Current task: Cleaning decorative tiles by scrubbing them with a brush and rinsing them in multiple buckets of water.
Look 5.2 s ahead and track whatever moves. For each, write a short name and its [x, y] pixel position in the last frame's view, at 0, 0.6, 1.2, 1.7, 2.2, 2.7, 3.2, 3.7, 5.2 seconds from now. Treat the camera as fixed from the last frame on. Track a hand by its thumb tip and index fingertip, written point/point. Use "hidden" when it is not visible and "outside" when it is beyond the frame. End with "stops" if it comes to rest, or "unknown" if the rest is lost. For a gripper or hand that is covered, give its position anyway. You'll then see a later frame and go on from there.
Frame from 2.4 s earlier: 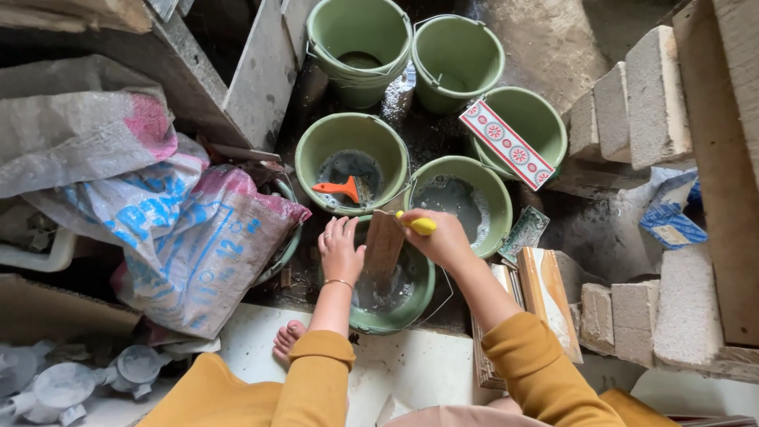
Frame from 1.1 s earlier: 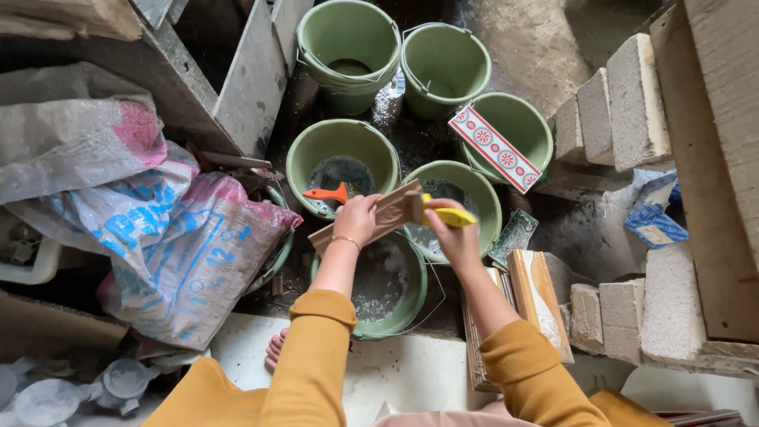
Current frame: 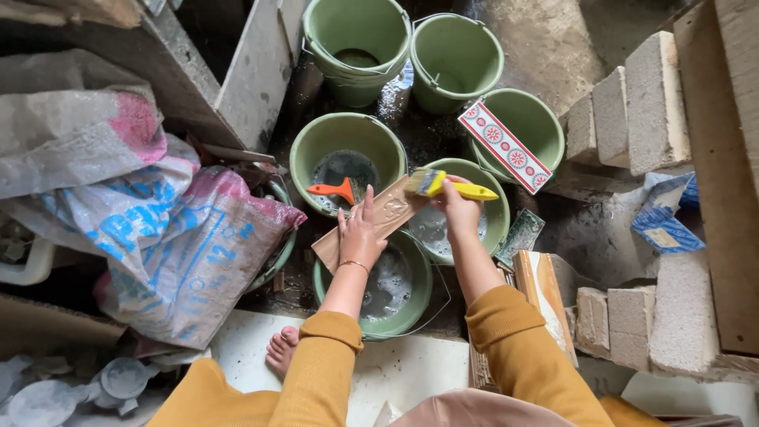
wood-patterned border tile with white wave: [369, 223] [369, 223] [378, 223] [365, 223] [372, 234] [378, 228] [383, 243] [381, 245] [377, 219]
yellow-handled paintbrush: [451, 186] [450, 204] [481, 226] [398, 286] [390, 252] [374, 288] [389, 286] [380, 296] [428, 252]
left hand: [384, 246]/[367, 189] [385, 244]/[369, 187] [361, 187]/[355, 160] [381, 228]/[355, 203] [359, 222]/[351, 208] [358, 227]/[350, 199] [374, 254]/[366, 226] [368, 217]/[367, 219] [368, 189]/[370, 185]
right hand: [445, 181]/[447, 178] [438, 201]/[442, 194] [475, 219]/[479, 214] [394, 296]/[390, 283] [389, 263]/[379, 253] [378, 295]/[369, 285] [385, 293]/[383, 286] [383, 304]/[374, 295] [424, 246]/[424, 239]

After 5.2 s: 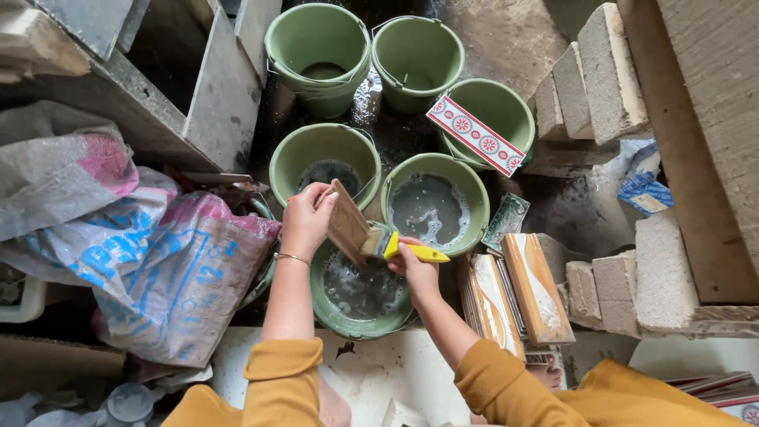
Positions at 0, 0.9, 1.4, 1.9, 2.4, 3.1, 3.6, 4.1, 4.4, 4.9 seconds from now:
wood-patterned border tile with white wave: [346, 223] [342, 220] [419, 178] [415, 213] [418, 191] [407, 195] [414, 193] [420, 199] [420, 192] [429, 200]
yellow-handled paintbrush: [403, 248] [396, 266] [389, 281] stops
grey scouring pad: hidden hidden hidden hidden hidden [403, 196] [433, 192] [438, 174] [473, 174] [433, 184]
left hand: [334, 196]/[336, 192] [322, 188]/[322, 184] [396, 145]/[396, 141] [396, 207]/[388, 200] [403, 191]/[417, 195] [398, 186]/[396, 177] [412, 184]/[404, 162] [382, 190]/[388, 168] [367, 187]/[378, 167] [385, 189]/[388, 173]
right hand: [400, 243]/[400, 237] [388, 269]/[386, 260] [458, 213]/[456, 205] [443, 210]/[442, 195] [414, 214]/[423, 204] [410, 204]/[410, 202] [431, 204]/[431, 194] [439, 187]/[440, 174] [479, 181]/[482, 163] [423, 197]/[430, 184]

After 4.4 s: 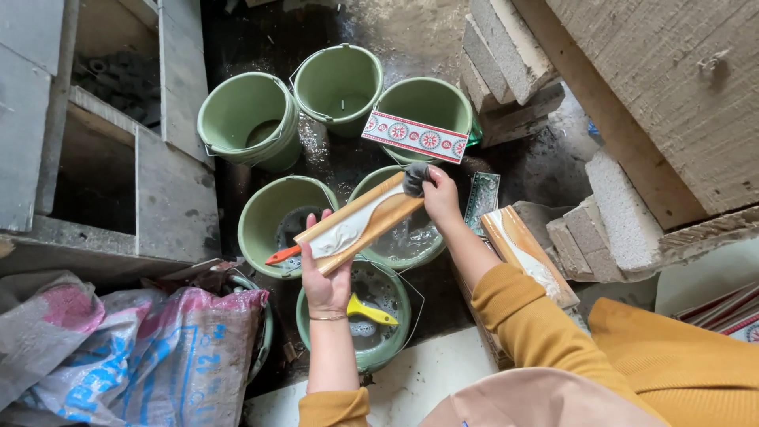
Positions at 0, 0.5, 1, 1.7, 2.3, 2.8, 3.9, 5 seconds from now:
wood-patterned border tile with white wave: [361, 221] [371, 226] [376, 226] [378, 219] [384, 220] [371, 255] [365, 258] [376, 219]
grey scouring pad: [415, 179] [371, 208] [387, 197] [430, 198] [425, 204] [389, 234] [367, 242] [358, 229]
left hand: [301, 240]/[309, 216] [324, 232]/[328, 214] [330, 230]/[338, 208] [333, 225]/[342, 198] [372, 246]/[384, 230] [354, 258]/[344, 249] [351, 250]/[347, 240] [341, 230]/[335, 218]
right hand: [423, 183]/[419, 166] [366, 225]/[372, 208] [391, 214]/[385, 199] [427, 188]/[429, 191] [417, 204]/[428, 196] [387, 244]/[390, 232] [376, 244]/[368, 239] [376, 214]/[371, 192]

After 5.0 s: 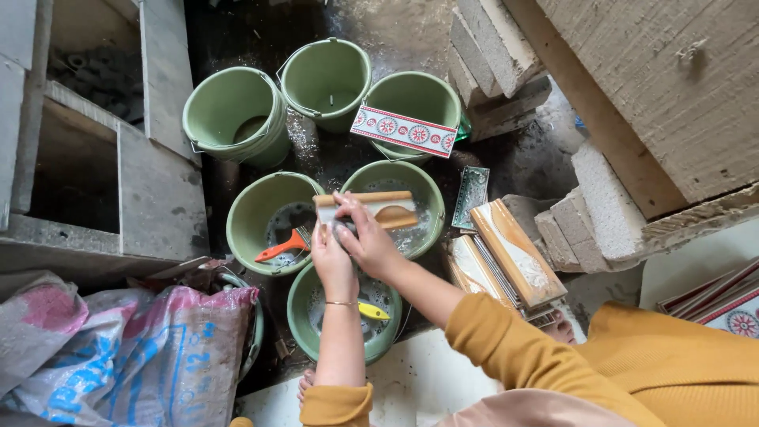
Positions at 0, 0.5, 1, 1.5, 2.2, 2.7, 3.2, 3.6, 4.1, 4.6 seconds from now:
wood-patterned border tile with white wave: [365, 213] [392, 209] [363, 205] [380, 207] [353, 209] [395, 131] stops
grey scouring pad: [346, 223] [383, 210] [411, 201] [416, 200] [405, 222] [454, 161] [455, 148] [461, 146] hidden hidden
wood-patterned border tile with white wave: [517, 253] [517, 253] [517, 253] [517, 253] [517, 253] [517, 253] [517, 253] [517, 253] [509, 257] [491, 233]
left hand: [329, 224]/[323, 212] [329, 229]/[336, 216] [318, 224]/[319, 208] [348, 228]/[346, 204] [306, 214]/[305, 203] [401, 224]/[383, 210] [407, 229]/[401, 218] [414, 233]/[414, 217] [477, 279]/[482, 270] [426, 210]/[415, 198]
right hand: [364, 207]/[359, 185] [332, 227]/[323, 211] [415, 180]/[410, 189] [421, 175]/[411, 186] [397, 198]/[394, 207] [448, 137]/[461, 138] [444, 136]/[461, 133] [451, 148]/[450, 139] [466, 242]/[485, 203] [443, 228]/[449, 182]

